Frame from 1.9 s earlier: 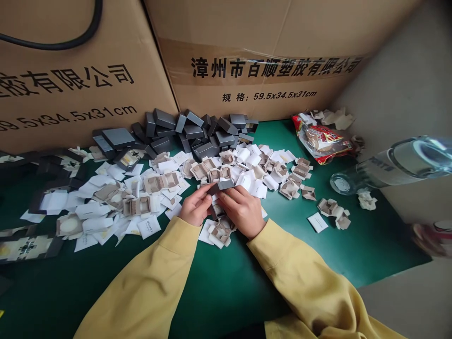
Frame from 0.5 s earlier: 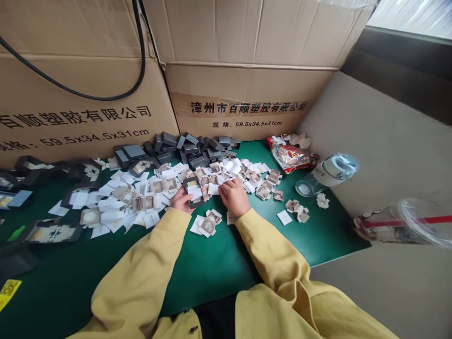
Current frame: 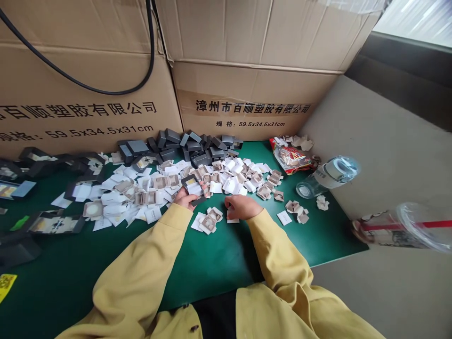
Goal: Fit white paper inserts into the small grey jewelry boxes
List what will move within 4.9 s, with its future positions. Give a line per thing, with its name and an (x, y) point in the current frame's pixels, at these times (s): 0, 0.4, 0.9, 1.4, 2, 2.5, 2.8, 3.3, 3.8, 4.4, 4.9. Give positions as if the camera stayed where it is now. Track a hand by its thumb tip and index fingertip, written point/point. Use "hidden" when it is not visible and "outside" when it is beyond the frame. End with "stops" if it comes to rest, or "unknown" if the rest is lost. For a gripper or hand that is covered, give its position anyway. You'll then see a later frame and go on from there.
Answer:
small grey jewelry box: (193, 188) (194, 190) (193, 191) (195, 191) (200, 189) (209, 195) (212, 193) (213, 196) (215, 199) (211, 192) (213, 195)
flat white paper insert: (232, 216) (232, 216) (232, 216) (224, 195) (215, 187) (213, 186) (212, 190) (212, 197) stops
left hand: (201, 196)/(198, 178) (203, 196)/(202, 185) (202, 195)/(204, 186) (201, 195)/(202, 183) (192, 186)/(205, 179) (204, 194)/(210, 184) (207, 193)/(211, 185) (207, 194)/(211, 185) (208, 195)/(214, 188) (204, 194)/(209, 184) (206, 194)/(210, 185)
right hand: (229, 218)/(227, 209) (229, 217)/(228, 209) (230, 217)/(230, 210) (223, 193)/(225, 191) (221, 190)/(223, 181) (222, 185)/(219, 185) (221, 188)/(214, 187) (218, 190)/(213, 189) (219, 189)/(217, 189) (215, 191)/(216, 181) (214, 200)/(216, 178)

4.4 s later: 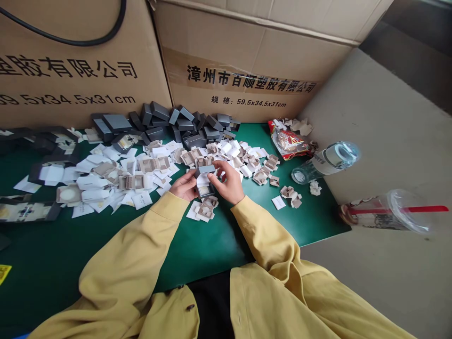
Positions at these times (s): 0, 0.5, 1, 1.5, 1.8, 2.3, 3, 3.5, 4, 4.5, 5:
right hand: (210, 176)/(211, 165) (208, 185)/(210, 161) (207, 183)/(210, 165) (206, 182)/(207, 177) (204, 182)/(205, 177) (206, 180)/(205, 175) (206, 183)/(209, 181) (207, 183)/(211, 181) (208, 183)/(209, 179) (206, 182)/(207, 177) (201, 191)/(201, 182)

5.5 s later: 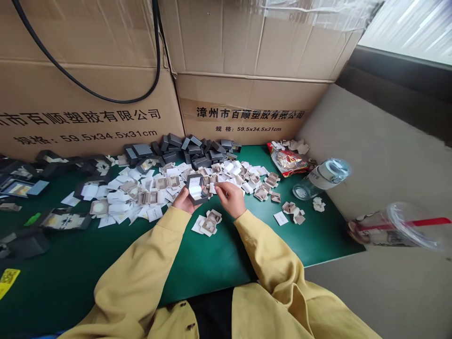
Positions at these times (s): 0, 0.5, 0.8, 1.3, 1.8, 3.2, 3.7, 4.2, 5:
small grey jewelry box: (196, 188) (184, 186) (180, 185) (181, 184) (181, 187) (189, 188) (190, 188) (192, 189) (201, 186)
flat white paper insert: (196, 190) (184, 189) (181, 188) (182, 187) (182, 189) (190, 191) (191, 190) (193, 192) hidden
folded white paper insert: hidden hidden hidden hidden (214, 183) (205, 191) (206, 191) (206, 191) (213, 181)
left hand: (188, 188)/(195, 179) (176, 186)/(188, 179) (173, 186)/(186, 179) (175, 186)/(187, 180) (173, 184)/(185, 178) (182, 186)/(192, 179) (183, 186)/(194, 179) (185, 187)/(196, 181) (196, 191)/(195, 183)
right hand: (217, 187)/(214, 188) (220, 191)/(220, 188) (205, 198)/(206, 189) (200, 196)/(202, 191) (213, 183)/(211, 185) (208, 198)/(207, 183) (207, 198)/(206, 184) (205, 198)/(205, 185) (211, 187)/(212, 179)

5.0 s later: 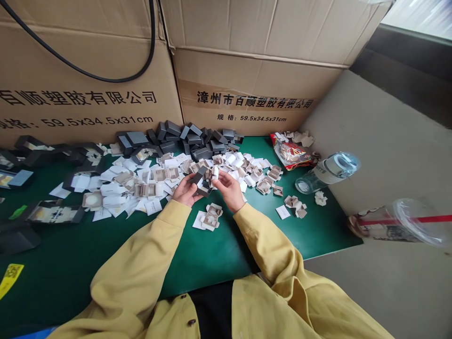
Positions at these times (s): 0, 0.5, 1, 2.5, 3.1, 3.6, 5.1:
folded white paper insert: (215, 174) (207, 184) (206, 186) stops
right hand: (214, 180)/(214, 171) (205, 190)/(206, 179) (204, 191)/(204, 183) (207, 191)/(205, 190) (206, 191)/(207, 188) (205, 190)/(204, 186) (200, 194)/(199, 189)

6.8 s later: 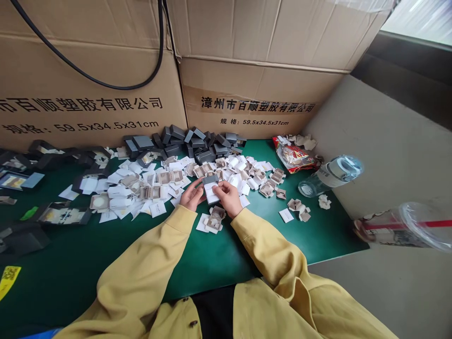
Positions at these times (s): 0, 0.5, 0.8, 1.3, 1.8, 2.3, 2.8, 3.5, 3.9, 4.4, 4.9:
small grey jewelry box: (210, 187) (208, 188) (208, 190) (212, 186) (218, 185) (216, 184) (219, 189) (209, 195) (157, 161) (87, 130) (185, 182)
left hand: (203, 188)/(204, 181) (206, 189)/(207, 195) (206, 191)/(206, 197) (207, 187)/(208, 193) (213, 192)/(209, 198) (209, 188)/(213, 184) (212, 199)/(217, 186) (200, 204)/(206, 191) (157, 173)/(149, 159) (104, 137)/(85, 122) (175, 186)/(174, 170)
right hand: (213, 186)/(216, 190) (211, 188)/(212, 191) (211, 189)/(214, 194) (212, 186)/(217, 190) (215, 187)/(217, 179) (217, 183)/(219, 180) (216, 192)/(217, 191) (207, 194)/(208, 189) (212, 190)/(210, 185) (216, 189)/(211, 188) (199, 193)/(197, 192)

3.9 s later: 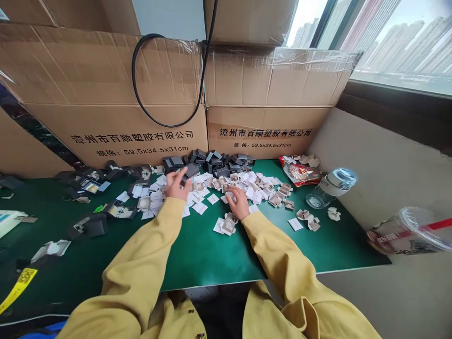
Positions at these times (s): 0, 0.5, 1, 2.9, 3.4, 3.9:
small grey jewelry box: (190, 171) (149, 151) (208, 188) hidden hidden hidden
open grey jewelry box: hidden hidden hidden hidden (211, 225) (202, 202)
left hand: (189, 180)/(185, 169) (158, 155)/(148, 147) (201, 189)/(200, 179) unknown
right hand: (228, 196)/(227, 192) (232, 196)/(227, 196) (218, 196)/(216, 197) (216, 199)/(218, 206) (221, 196)/(220, 205) (216, 221)/(216, 207)

